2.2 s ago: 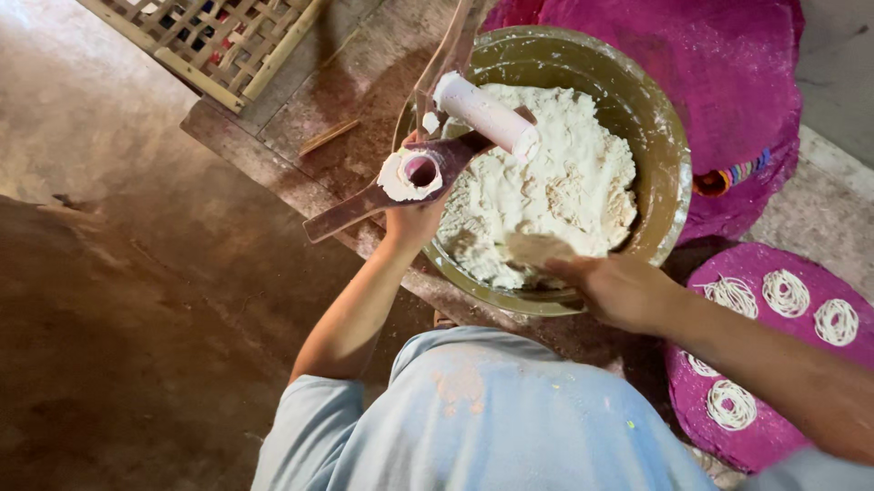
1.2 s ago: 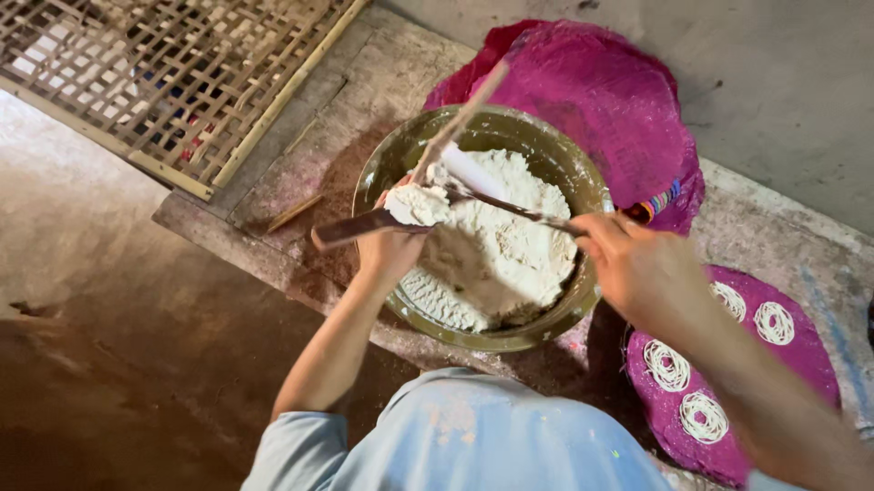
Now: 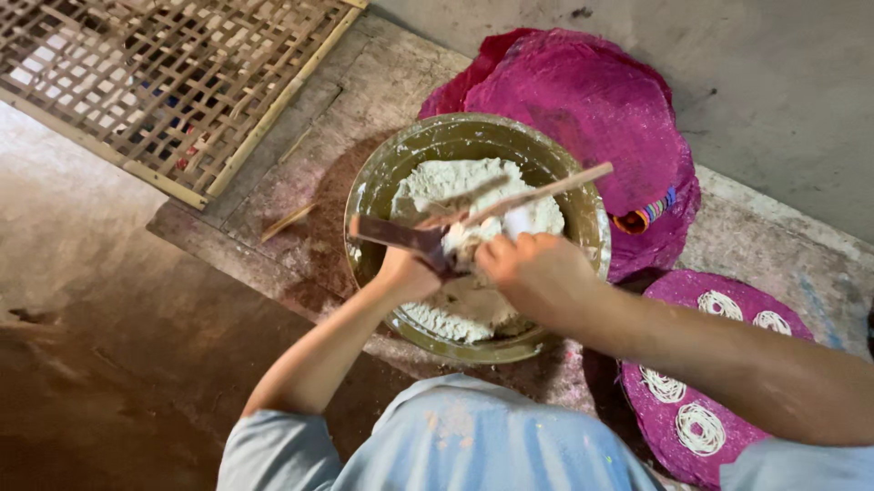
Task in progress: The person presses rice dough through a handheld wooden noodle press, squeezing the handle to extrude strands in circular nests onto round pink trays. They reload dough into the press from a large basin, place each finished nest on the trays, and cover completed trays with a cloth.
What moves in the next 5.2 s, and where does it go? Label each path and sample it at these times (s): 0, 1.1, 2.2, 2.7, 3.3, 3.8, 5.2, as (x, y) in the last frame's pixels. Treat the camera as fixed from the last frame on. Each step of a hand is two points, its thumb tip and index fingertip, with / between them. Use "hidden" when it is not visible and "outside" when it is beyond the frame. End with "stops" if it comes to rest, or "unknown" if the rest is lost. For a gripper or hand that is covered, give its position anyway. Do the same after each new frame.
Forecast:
wooden noodle press: (451, 237) (430, 216) (411, 178) (400, 180) (701, 383) (819, 435) (807, 389)
flat wooden dough spatula: hidden (483, 242) (478, 213) (479, 272) stops
left hand: (464, 248)/(470, 219) (417, 227)/(433, 187) (412, 195)/(411, 169) (420, 230)/(419, 214) (629, 386)/(625, 354) (777, 460)/(818, 433) (726, 271)/(744, 286)
right hand: (513, 267)/(507, 257) (555, 267)/(534, 248) (486, 247)/(476, 217) (513, 250)/(507, 209) (828, 408)/(851, 314) outside (850, 431)/(838, 475)

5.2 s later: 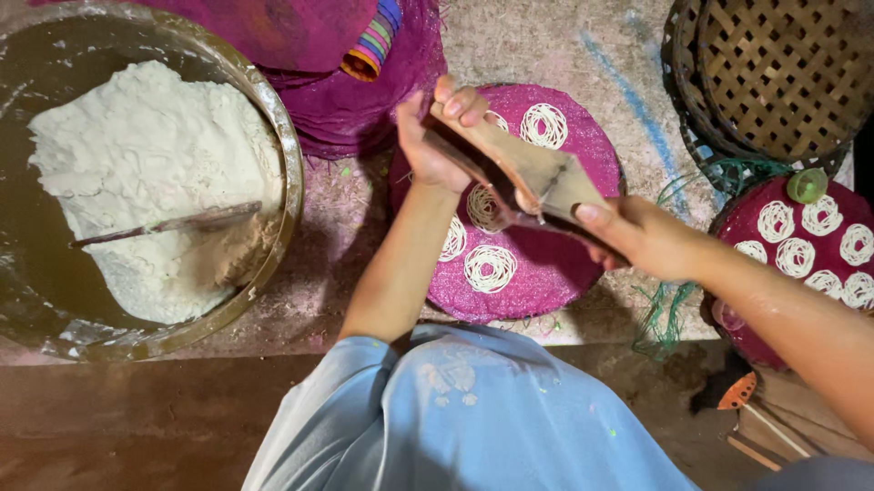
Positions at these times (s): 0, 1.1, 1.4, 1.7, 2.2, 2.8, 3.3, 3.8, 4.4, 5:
wooden noodle press: (535, 184) (577, 186) (585, 143) (591, 147) (595, 132) (617, 121) (594, 222) (582, 206) (597, 202) (626, 179)
left hand: (414, 86)/(437, 97) (494, 83)/(542, 75) (486, 33)/(512, 62) (493, 44)/(515, 70) (501, 35)/(528, 57) (534, 126)/(535, 124) (489, 108)/(526, 139) (478, 110)/(508, 144) (523, 127)/(562, 159) (521, 227)/(543, 185)
right hand: (583, 208)/(594, 249) (640, 210)/(605, 250) (629, 179)/(622, 217) (638, 177)/(641, 219) (643, 168)/(646, 206) (647, 167)/(643, 194) (643, 243)/(632, 283) (629, 238)/(624, 257) (647, 237)/(640, 255) (660, 235)/(646, 236)

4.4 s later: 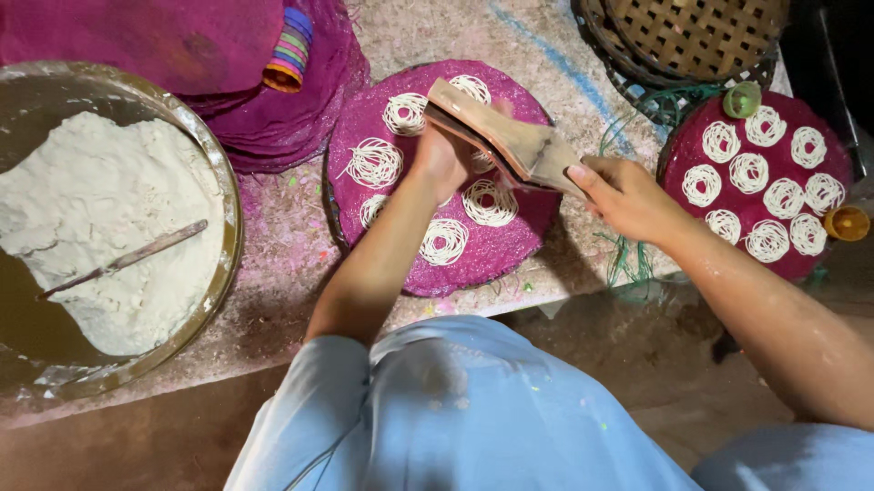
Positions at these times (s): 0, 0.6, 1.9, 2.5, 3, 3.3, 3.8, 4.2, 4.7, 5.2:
wooden noodle press: (523, 150) (538, 118) (73, 275) outside outside outside outside outside outside (35, 235)
flat wooden dough spatula: (126, 259) (126, 259) hidden (92, 251) (175, 282) (121, 215) outside (12, 254) (124, 207) (107, 220)
left hand: (441, 97)/(485, 119) (457, 189)/(466, 144) (71, 320)/(106, 291) outside outside (43, 283)/outside (16, 265)/outside (34, 272)/(1, 247) outside (49, 243)/outside
right hand: (574, 170)/(578, 192) (580, 163)/(575, 171) (43, 165)/outside (135, 230)/(101, 230) (183, 276)/(162, 277) (131, 212)/(129, 204) outside (26, 250)/(2, 239) (137, 236)/(99, 216) (86, 235)/(96, 225)

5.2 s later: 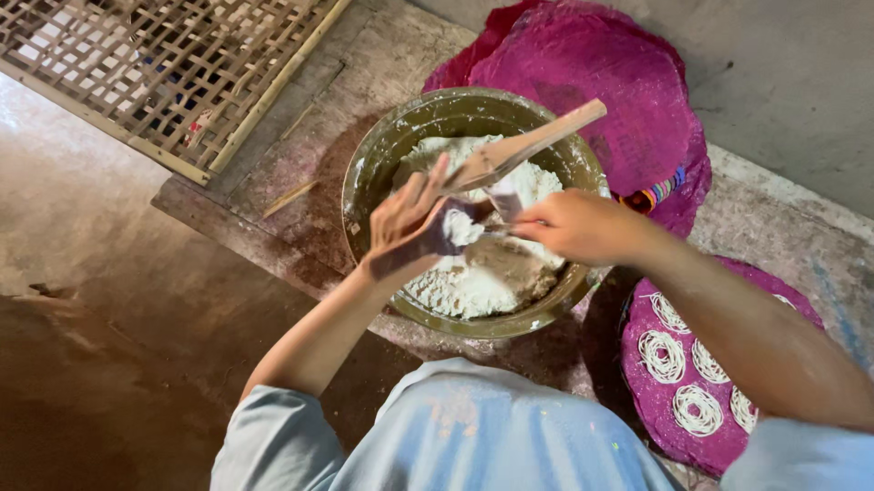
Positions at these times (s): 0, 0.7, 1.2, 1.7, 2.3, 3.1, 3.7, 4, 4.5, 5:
wooden noodle press: (457, 205) (421, 193) (393, 175) (359, 128) (745, 412) outside outside outside (814, 476) (818, 484)
flat wooden dough spatula: (503, 228) (461, 206) (478, 195) (461, 234) (448, 243) stops
round pink mesh liner with noodle nests: (721, 366) (721, 366) (721, 366) (721, 366) (721, 366) (721, 366) (678, 350) (727, 368) stops
dark round woven bamboo tray: hidden hidden hidden hidden hidden (770, 396) (696, 363) hidden hidden hidden
left hand: (454, 213)/(444, 164) (439, 217)/(427, 183) (415, 201)/(399, 162) (392, 168)/(378, 142) (650, 412)/(663, 387) (686, 391)/(671, 335) (631, 272)/(645, 246) (799, 348)/(871, 364) (764, 342)/(781, 364) (767, 342)/(784, 365)
right hand: (522, 241)/(516, 235) (517, 226)/(511, 215) (520, 223)/(508, 201) (490, 255)/(476, 223) outside outside/(851, 485) outside outside outside outside

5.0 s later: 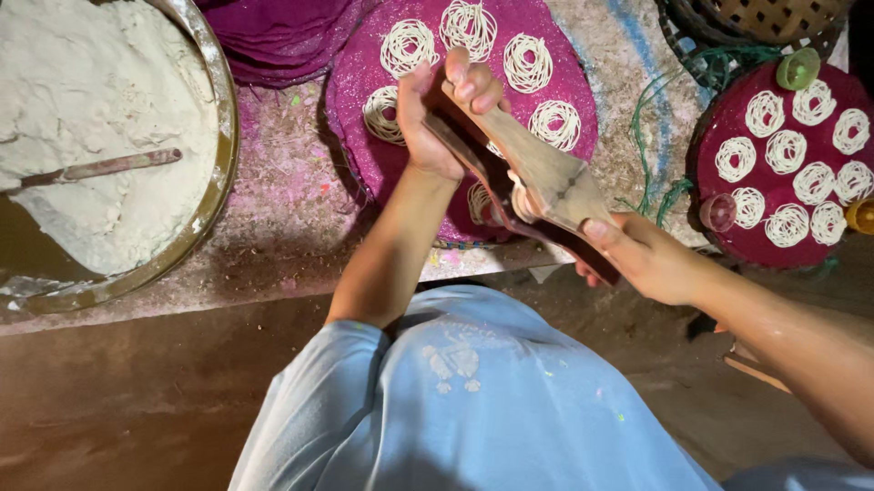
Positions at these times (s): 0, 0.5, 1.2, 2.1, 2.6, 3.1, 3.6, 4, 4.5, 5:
wooden noodle press: (539, 184) (563, 166) (683, 156) (623, 141) (626, 135) (633, 135) (682, 49) (607, 12) (637, 17) (637, 17)
left hand: (427, 63)/(452, 80) (481, 104)/(507, 126) (448, 144)/(449, 87) (506, 22)/(540, 60) (521, 15)/(558, 47) (540, 117)/(543, 122) (390, 123)/(377, 73) (344, 156)/(327, 126) (342, 157)/(330, 129) (302, 152)/(298, 136)
right hand: (595, 219)/(586, 261) (618, 207)/(600, 234) (706, 224)/(626, 199) (653, 191)/(646, 236) (654, 185)/(652, 219) (657, 190)/(641, 211) (666, 104)/(667, 118) (601, 60)/(642, 34) (580, 149)/(573, 130) outside

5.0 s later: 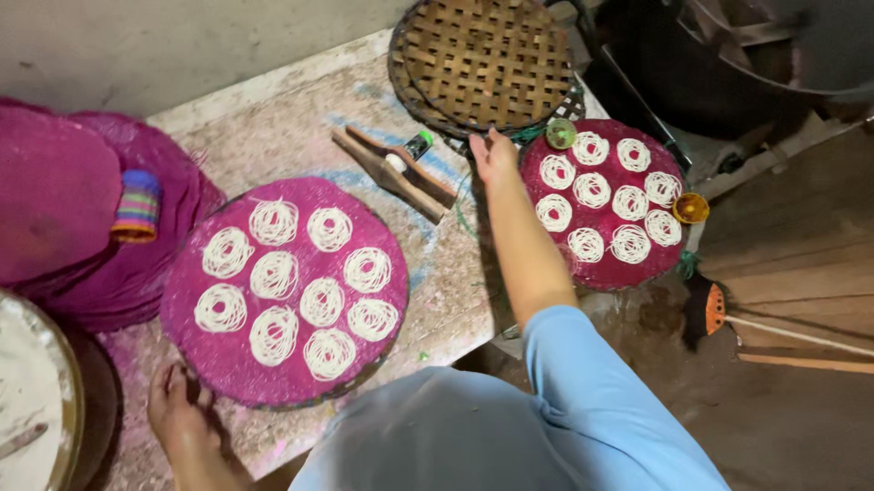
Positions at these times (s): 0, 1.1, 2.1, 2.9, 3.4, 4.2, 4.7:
round pink mesh liner with noodle nests: (284, 291) (284, 291) (295, 281) (294, 281) (316, 274) (557, 204) (625, 195)
round woven bamboo tray: (489, 60) (523, 105) (568, 165) (556, 174) (416, 267) (550, 212) (616, 203)
left hand: (178, 369)/(174, 355) (399, 348)/(388, 318) (397, 279)/(396, 263) (399, 265)/(384, 258) (419, 259)/(407, 252) (422, 173)/(452, 177) (535, 151)/(546, 148)
right hand: (490, 110)/(483, 111) (549, 169)/(556, 141) (605, 282)/(637, 241) (605, 284)/(634, 234) (490, 314)/(494, 269) (631, 286)/(649, 248) (683, 271)/(695, 243)

